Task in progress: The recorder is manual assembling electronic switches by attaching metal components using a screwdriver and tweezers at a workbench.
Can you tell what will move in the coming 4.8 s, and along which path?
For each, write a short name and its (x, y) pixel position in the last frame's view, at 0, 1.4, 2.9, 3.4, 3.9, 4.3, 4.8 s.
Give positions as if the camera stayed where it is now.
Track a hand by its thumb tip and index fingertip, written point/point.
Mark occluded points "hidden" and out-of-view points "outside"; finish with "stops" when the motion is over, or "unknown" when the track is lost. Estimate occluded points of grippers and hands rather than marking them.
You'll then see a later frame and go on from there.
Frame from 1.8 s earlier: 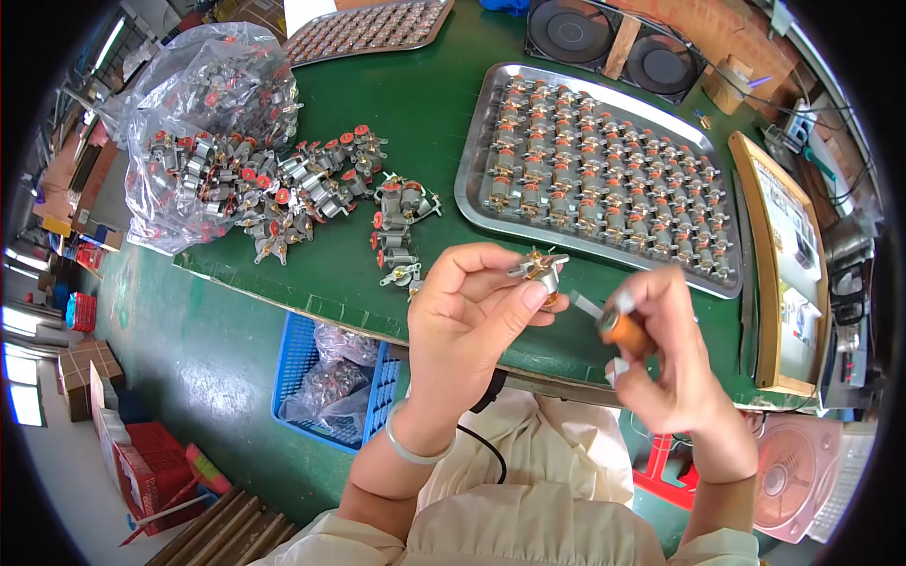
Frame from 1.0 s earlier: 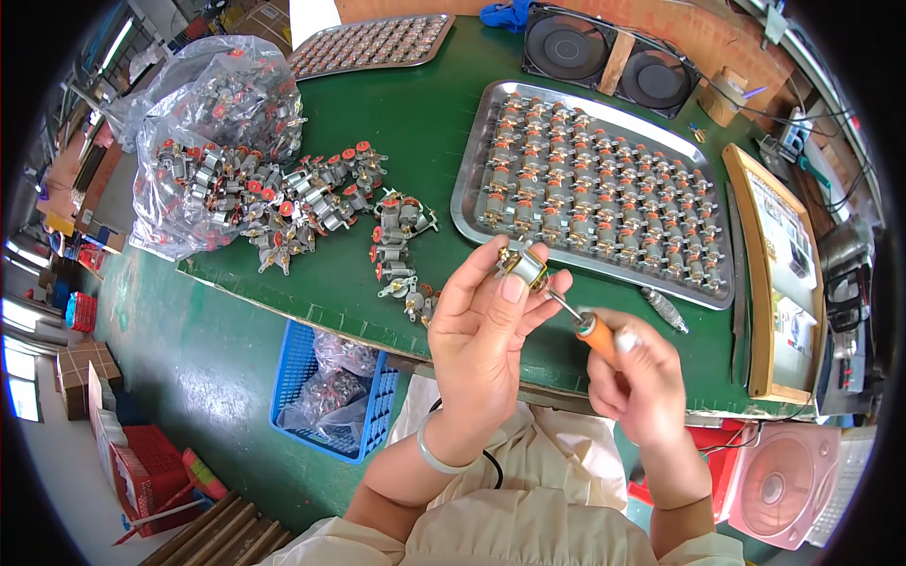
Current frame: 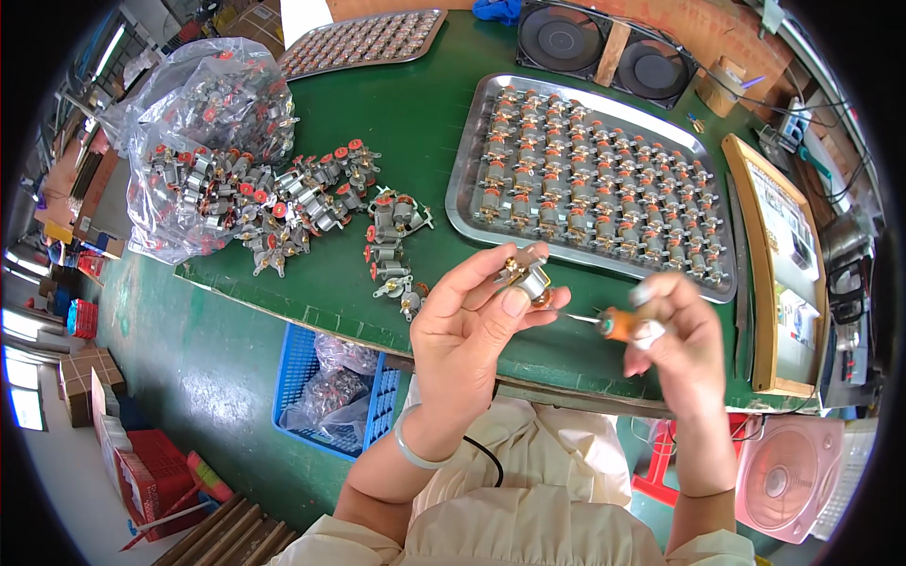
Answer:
orange-handled screwdriver: (617, 324) (626, 273) (616, 263) (624, 272) (671, 332) (676, 326) (676, 341)
metal switch with orange cap: (528, 280) (569, 321) (569, 317) (572, 318) (570, 312) (586, 330) (583, 324)
left hand: (505, 289)/(499, 236) (562, 334)/(572, 300) (562, 331)/(570, 298) (564, 333)/(572, 300) (545, 300)/(564, 273) (561, 305)/(585, 289) (573, 332)/(577, 278)
right hand: (639, 321)/(638, 294) (629, 264)/(649, 207) (628, 256)/(627, 189) (604, 251)/(633, 263) (621, 329)/(616, 312) (635, 310)/(617, 291) (687, 287)/(650, 282)

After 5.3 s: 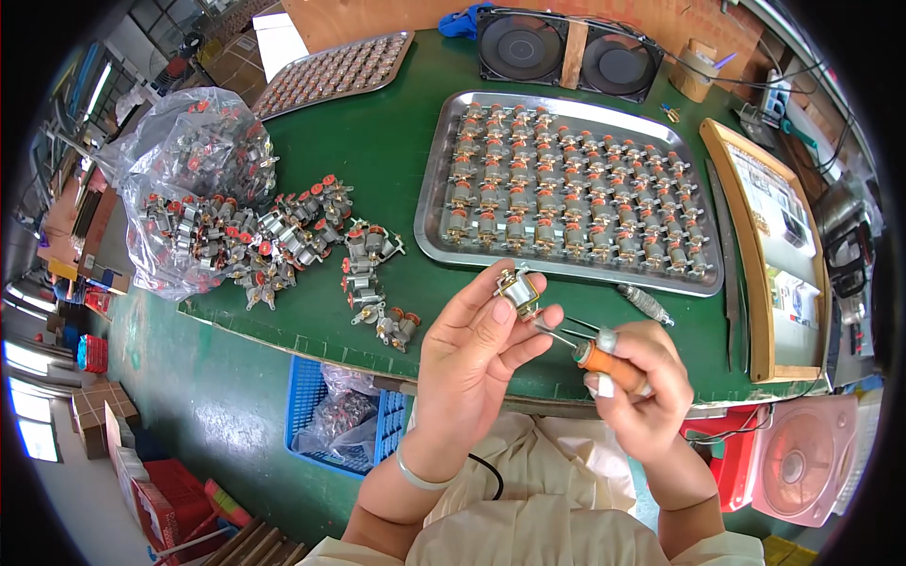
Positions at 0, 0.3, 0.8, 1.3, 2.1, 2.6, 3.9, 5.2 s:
orange-handled screwdriver: (603, 362) (597, 364) (588, 364) (617, 337) (617, 336) (614, 353) (649, 369) (659, 358)
metal switch with orange cap: (518, 291) (521, 287) (523, 285) (548, 310) (547, 312) (550, 309) (544, 303) (567, 320)
metal tweezers: (582, 330) (582, 330) (582, 330) hidden hidden hidden (604, 337) (609, 374)
left hand: (499, 303)/(506, 260) (500, 295)/(508, 259) (505, 298)/(504, 254) (512, 303)/(530, 282) (517, 312)/(516, 291) (522, 314)/(522, 289) (519, 312)/(524, 302) (556, 346)/(546, 310)
right hand: (591, 380)/(608, 341) (586, 372)/(605, 343) (622, 338)/(569, 354) (575, 335)/(557, 312) (565, 339)/(549, 312) (570, 333)/(565, 309) (612, 353)/(616, 328) (616, 374)/(595, 363)

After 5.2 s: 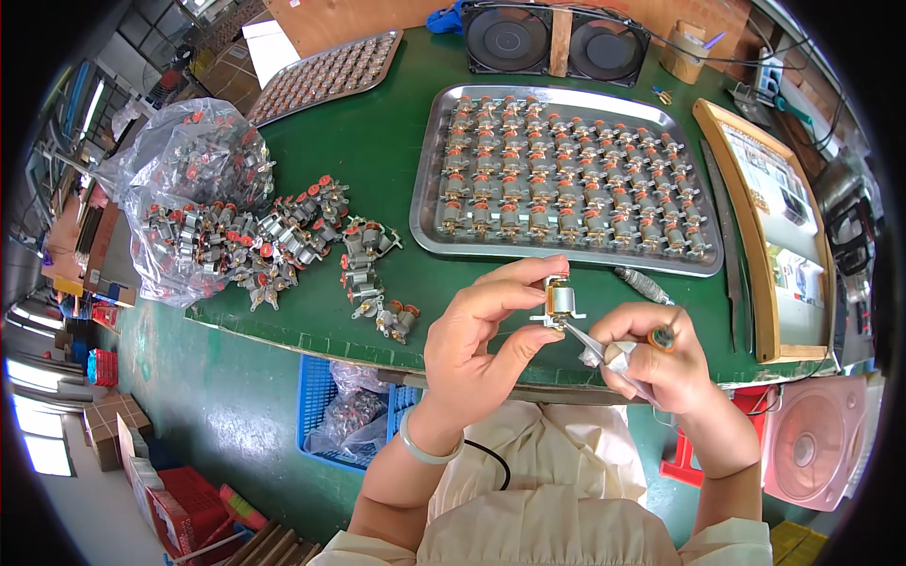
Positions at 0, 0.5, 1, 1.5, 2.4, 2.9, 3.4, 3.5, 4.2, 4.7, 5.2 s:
orange-handled screwdriver: (660, 338) (634, 340) (612, 195) (584, 109) (528, 287) (570, 277) (567, 306) (567, 302) (590, 276) (590, 322) (661, 283)
metal switch with orange cap: (559, 301) (553, 291) (579, 140) (565, 110) (532, 109) stops
metal switch with orange cap: (403, 321) (403, 321) (403, 321) (404, 321) (493, 310) (486, 298) (498, 290) (504, 289) (513, 284) (513, 301) (516, 299)
metal tweezers: (609, 357) (599, 316) (621, 324) stops
small cluster of metal switches: (364, 267) (364, 267) (364, 267) (363, 248) (388, 279) stops
left hand: (553, 330)/(540, 294) (554, 325)/(530, 278) (554, 306)/(494, 232) (377, 350)/(397, 308) (466, 324)/(478, 294) (491, 318)/(482, 280) (503, 307)/(492, 273) (495, 301)/(486, 273) (510, 310)/(489, 275) (509, 309)/(493, 294) (511, 309)/(496, 272)
right hand: (616, 357)/(594, 346) (625, 328)/(620, 308) (609, 148)/(588, 128) (589, 111)/(572, 97) (519, 332)/(513, 305) (520, 308)/(509, 254) (543, 288)/(531, 272) (541, 293)/(533, 269) (551, 287)/(550, 271) (563, 301)/(540, 284) (617, 286)/(615, 253)

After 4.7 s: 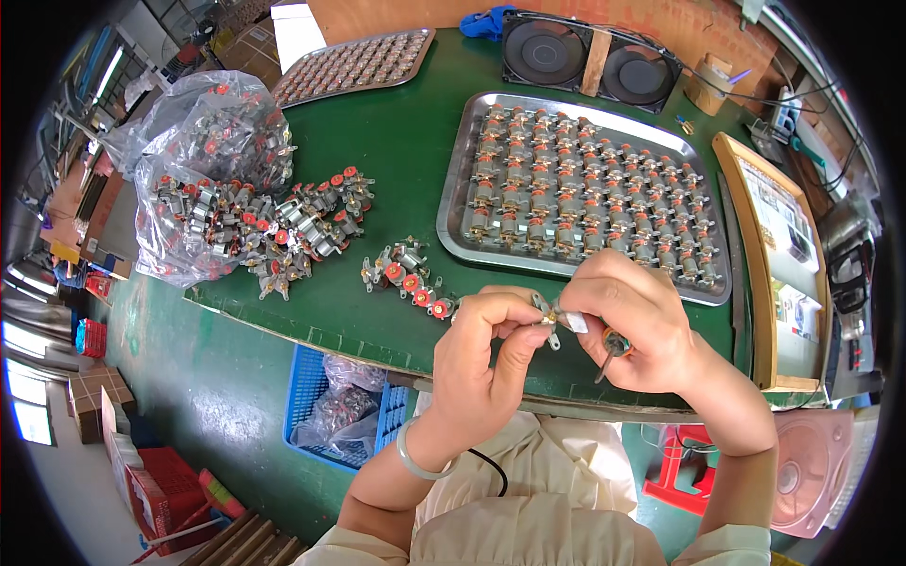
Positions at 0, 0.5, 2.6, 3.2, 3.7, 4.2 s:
orange-handled screwdriver: (616, 344) (682, 312) hidden hidden hidden hidden
metal switch with orange cap: (548, 318) (549, 316) (572, 348) stops
left hand: (539, 325)/(526, 309) (540, 325)/(528, 287) (557, 349)/(561, 335) (561, 346)/(558, 334) (563, 344)/(559, 334) (556, 346)/(558, 334)
right hand: (588, 321)/(574, 304) (641, 311)/(644, 279) (755, 211)/(764, 210) (763, 215)/(772, 217) stops

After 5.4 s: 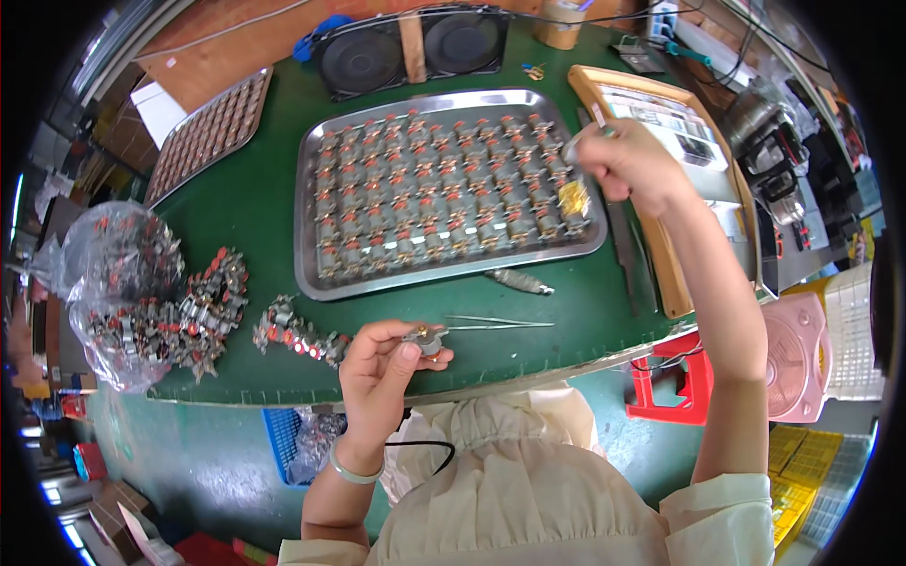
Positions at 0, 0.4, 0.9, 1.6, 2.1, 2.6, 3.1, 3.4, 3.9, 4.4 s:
orange-handled screwdriver: (607, 132) (450, 221) (497, 315) (461, 331) (462, 333) (497, 295) (496, 298) (504, 298) (506, 339) (480, 336)
metal switch with orange cap: (428, 340) (359, 356) (344, 361) (367, 352) (375, 345) (418, 338) (430, 327) (439, 323) (418, 312) (398, 293)
bunch of brass frames with wires: (573, 198) (432, 298) (389, 308) stops
small brass frame: hidden hidden hidden hidden hidden (439, 320) (442, 322) (449, 319) (417, 308) (392, 295)
left hand: (411, 347)/(413, 329) (343, 365)/(347, 343) (327, 369)/(331, 348) (351, 359)/(354, 342) (360, 354)/(363, 335) (404, 348)/(404, 325) (416, 328)/(418, 312) (425, 325)/(428, 309) (421, 327)/(407, 299) (386, 304)/(380, 266)
right hand: (580, 152)/(593, 159) (425, 250)/(436, 254) (492, 328)/(500, 299) (459, 308)/(425, 288) (461, 309)/(448, 299) (464, 321)/(467, 306) (456, 320)/(460, 283) (464, 322)/(468, 282) (509, 355)/(498, 315) (486, 349)/(476, 312)

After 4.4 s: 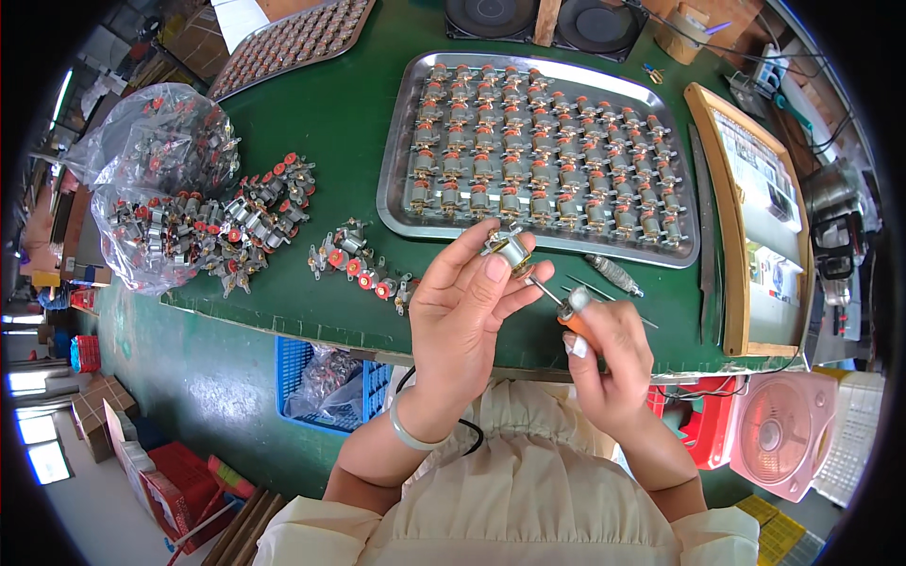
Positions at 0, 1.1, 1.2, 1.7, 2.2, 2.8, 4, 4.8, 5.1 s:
orange-handled screwdriver: (575, 321) (564, 323) (567, 329) (636, 280) (611, 260) (606, 263) (644, 305) (655, 307) (657, 334)
metal switch with orange cap: (507, 252) (509, 256) (510, 260) (556, 311) (554, 310) (554, 310) (567, 299) (574, 301) (578, 302)
small brass frame: (500, 252) (502, 256) (503, 258) hidden hidden hidden (558, 302) (565, 302) (570, 304)
left hand: (494, 260)/(490, 217) (498, 273)/(482, 222) (496, 273)/(481, 223) (552, 326)/(557, 290) (544, 327)/(553, 291) (547, 326)/(556, 293) (542, 287)/(563, 266) (550, 284)/(570, 269) (556, 290)/(572, 277)
right hand: (574, 336)/(581, 295) (607, 308)/(561, 343) (603, 305)/(560, 346) (642, 289)/(660, 224) (635, 266)/(630, 199) (618, 269)/(623, 204) (602, 306)/(592, 290) (623, 307)/(610, 289) (612, 330)/(621, 297)

